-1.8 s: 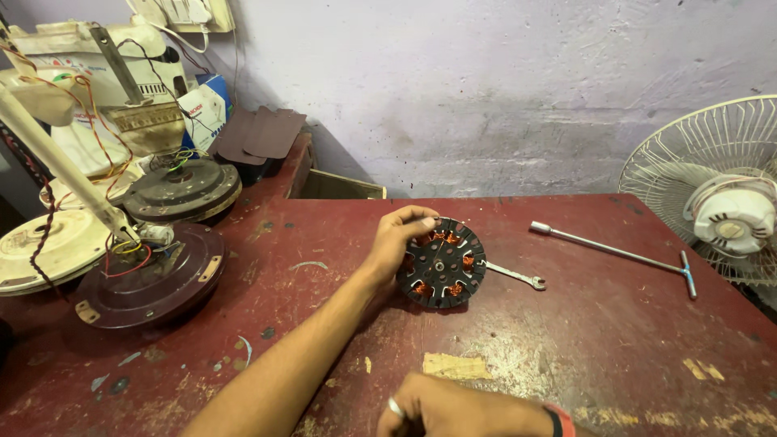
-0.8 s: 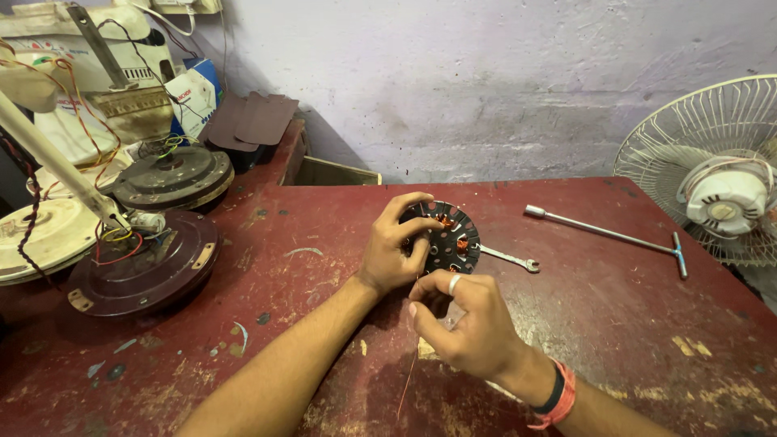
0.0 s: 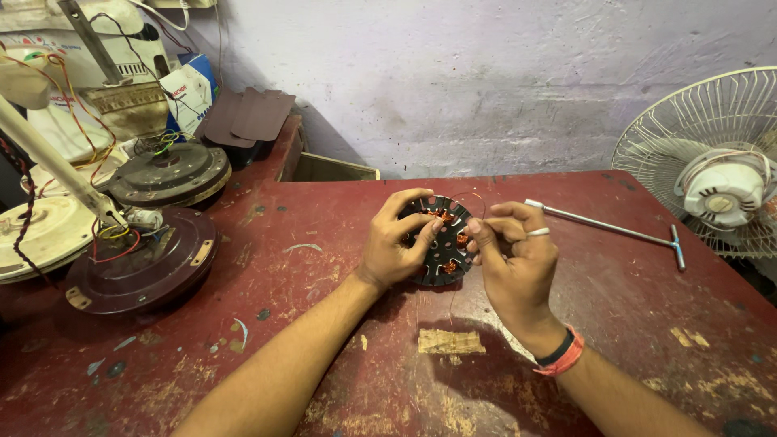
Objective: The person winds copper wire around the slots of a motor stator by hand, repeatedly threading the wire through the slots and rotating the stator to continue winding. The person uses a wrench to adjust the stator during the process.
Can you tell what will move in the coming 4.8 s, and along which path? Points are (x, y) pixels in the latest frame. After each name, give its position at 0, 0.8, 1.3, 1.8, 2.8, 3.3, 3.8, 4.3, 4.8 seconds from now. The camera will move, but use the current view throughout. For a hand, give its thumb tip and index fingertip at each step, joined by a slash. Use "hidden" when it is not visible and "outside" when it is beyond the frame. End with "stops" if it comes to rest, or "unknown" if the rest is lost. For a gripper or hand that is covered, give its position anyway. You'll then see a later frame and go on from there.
small open-end wrench: (537, 241) (537, 241) (537, 241) (537, 241) (537, 241) (537, 241) (537, 241) (537, 241) (500, 238)
thin copper wire strand: (458, 291) (461, 214) (439, 292) (439, 306) (443, 306) (419, 310) (438, 241) (455, 228) (433, 268)
left hand: (439, 224)/(437, 219) (431, 215)/(432, 193) (432, 218)/(431, 188) (427, 212)/(431, 195) (417, 205)/(432, 212) (423, 204)/(433, 210) (434, 216)/(436, 214) (428, 205)/(436, 202) (437, 214)/(438, 200)
right hand: (473, 225)/(478, 215) (463, 232)/(470, 213) (450, 247)/(445, 228) (446, 241)/(446, 222) (442, 237)/(441, 224) (431, 252)/(432, 249) (404, 325)/(389, 326) (448, 261)/(442, 261) (482, 220)/(477, 215)

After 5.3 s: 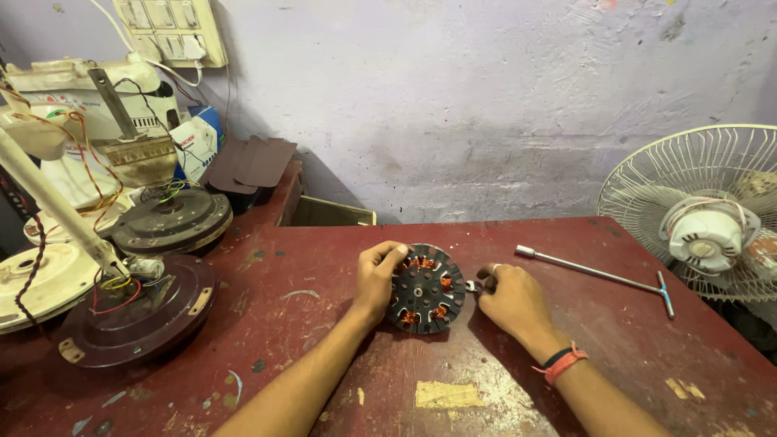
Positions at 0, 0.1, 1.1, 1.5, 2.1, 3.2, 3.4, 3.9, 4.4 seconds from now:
black motor stator with copper coils: (422, 289) (421, 285) (430, 290) (436, 294) (442, 295) (422, 297) (426, 313) (400, 302) (398, 300)
small open-end wrench: (476, 286) (476, 281) (457, 264) (454, 272) (457, 271) (450, 274) (480, 253) (458, 287) (450, 290)
left hand: (403, 248)/(413, 255) (397, 247)/(406, 253) (415, 261)/(417, 243) (431, 274)/(431, 245) (437, 281)/(445, 251) (431, 256)/(440, 257) (449, 271)/(447, 271) (413, 265)/(435, 264) (403, 258)/(429, 260)
right hand: (487, 292)/(484, 275) (484, 292)/(484, 275) (459, 265)/(459, 261) (464, 277)/(455, 271) (468, 299)/(469, 296) (454, 278)/(450, 282) (476, 256)/(473, 260) (462, 286)/(457, 280) (449, 288)/(444, 279)

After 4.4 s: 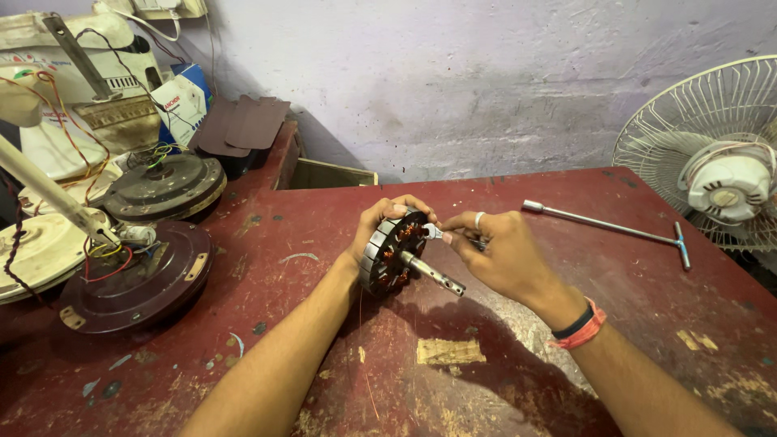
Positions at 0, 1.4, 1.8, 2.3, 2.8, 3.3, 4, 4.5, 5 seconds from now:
black motor stator with copper coils: (395, 252) (405, 270) (394, 251) (418, 245) (429, 249) (430, 249) (423, 245) (430, 243) (425, 248)
small open-end wrench: (446, 235) (451, 262) (441, 243) (485, 203) (490, 231) (483, 244) (505, 262) stops
thin copper wire strand: (362, 328) (362, 328) (362, 328) (362, 328) (362, 328) (362, 328) (422, 243) (412, 283) (451, 320)
left hand: (398, 208)/(426, 210) (430, 247)/(456, 244) (400, 210)/(432, 216) (423, 193)/(423, 206) (422, 197)/(414, 215) (430, 214)/(422, 212) (389, 217)/(404, 201) (405, 240)/(425, 228) (424, 226)/(418, 217)
right hand: (447, 237)/(442, 229) (461, 261)/(453, 254) (445, 247)/(432, 239) (485, 210)/(481, 207) (488, 230)/(491, 227) (486, 241)/(487, 236) (415, 271)/(431, 274) (404, 305)/(406, 305) (452, 219)/(454, 206)

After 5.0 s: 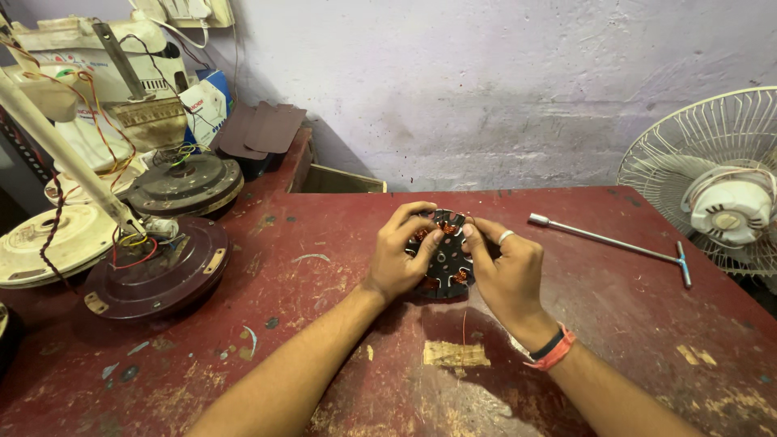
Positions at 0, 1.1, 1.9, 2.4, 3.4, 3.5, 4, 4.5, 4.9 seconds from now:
thin copper wire strand: (465, 322) (455, 300) (447, 299) (443, 311) (450, 312) (450, 312) (451, 315) (445, 253) (420, 291)
left hand: (440, 233)/(434, 224) (407, 241)/(423, 209) (421, 233)/(422, 203) (419, 228)/(423, 212) (426, 228)/(442, 227) (425, 228)/(440, 228) (422, 227)/(434, 228) (447, 228)/(445, 233) (450, 229)/(449, 232)
right hand: (467, 227)/(469, 215) (453, 236)/(456, 231) (445, 239)/(441, 229) (449, 235)/(447, 226) (460, 228)/(463, 222) (459, 228)/(462, 222) (446, 246)/(450, 243) (438, 268)/(444, 275) (379, 351)/(395, 361)

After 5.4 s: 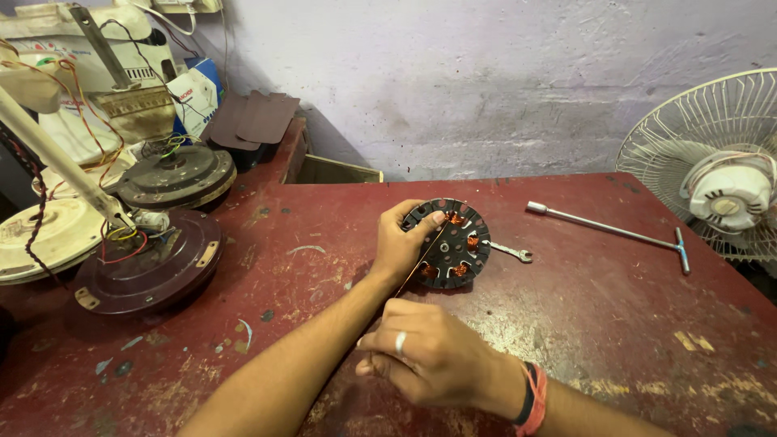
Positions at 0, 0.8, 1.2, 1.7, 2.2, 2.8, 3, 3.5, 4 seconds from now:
black motor stator with copper coils: (446, 244) (425, 232) stops
thin copper wire strand: (415, 267) hidden hidden (420, 246) (401, 286) (406, 360) (421, 293) (494, 327) (486, 343)
left hand: (440, 213)/(438, 210) (406, 204)/(406, 186) (403, 206)/(412, 186) (425, 207)/(418, 187) (420, 206)/(417, 188) (404, 227)/(433, 206) (410, 221)/(431, 209) (429, 225)/(433, 207) (417, 200)/(413, 192)
right hand: (363, 365)/(363, 350) (425, 375)/(400, 370) (430, 244)/(411, 231) (419, 263)/(403, 266) (380, 435)/(369, 425) (405, 295)/(413, 297) (413, 287)/(411, 290) (476, 210)/(481, 207) (456, 221)/(460, 197)

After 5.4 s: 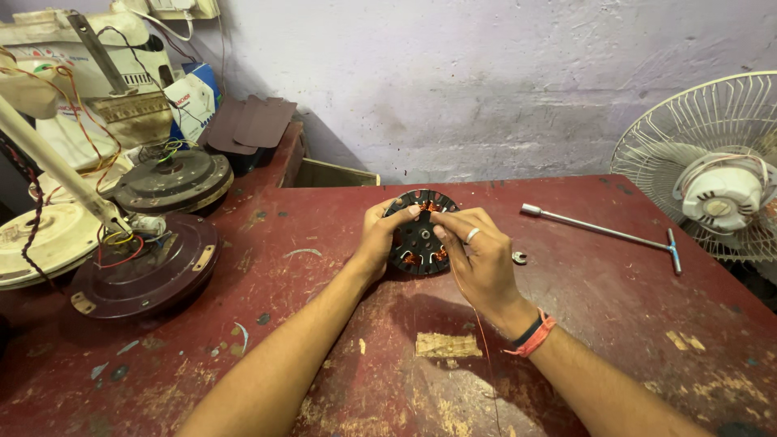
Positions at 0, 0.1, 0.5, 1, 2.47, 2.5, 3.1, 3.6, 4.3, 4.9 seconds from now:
thin copper wire strand: (481, 330) (481, 330) (482, 333) (472, 312) (480, 322) (479, 322) (449, 305) (426, 244) (420, 248) (414, 238)
left hand: (413, 208)/(421, 206) (413, 208)/(421, 206) (400, 203)/(412, 209) (414, 205)/(419, 210) (402, 212)/(414, 205) (403, 211)/(414, 207) (426, 209)/(420, 190) (427, 209)/(420, 194) (409, 193)/(415, 187) (423, 203)/(415, 186)
right hand: (437, 229)/(434, 214) (437, 229)/(434, 214) (432, 235)/(429, 229) (434, 235)/(430, 229) (436, 227)/(426, 223) (433, 229)/(425, 227) (420, 243)/(424, 250) (410, 299)/(396, 292) (396, 359)/(385, 353) (399, 264)/(410, 268)

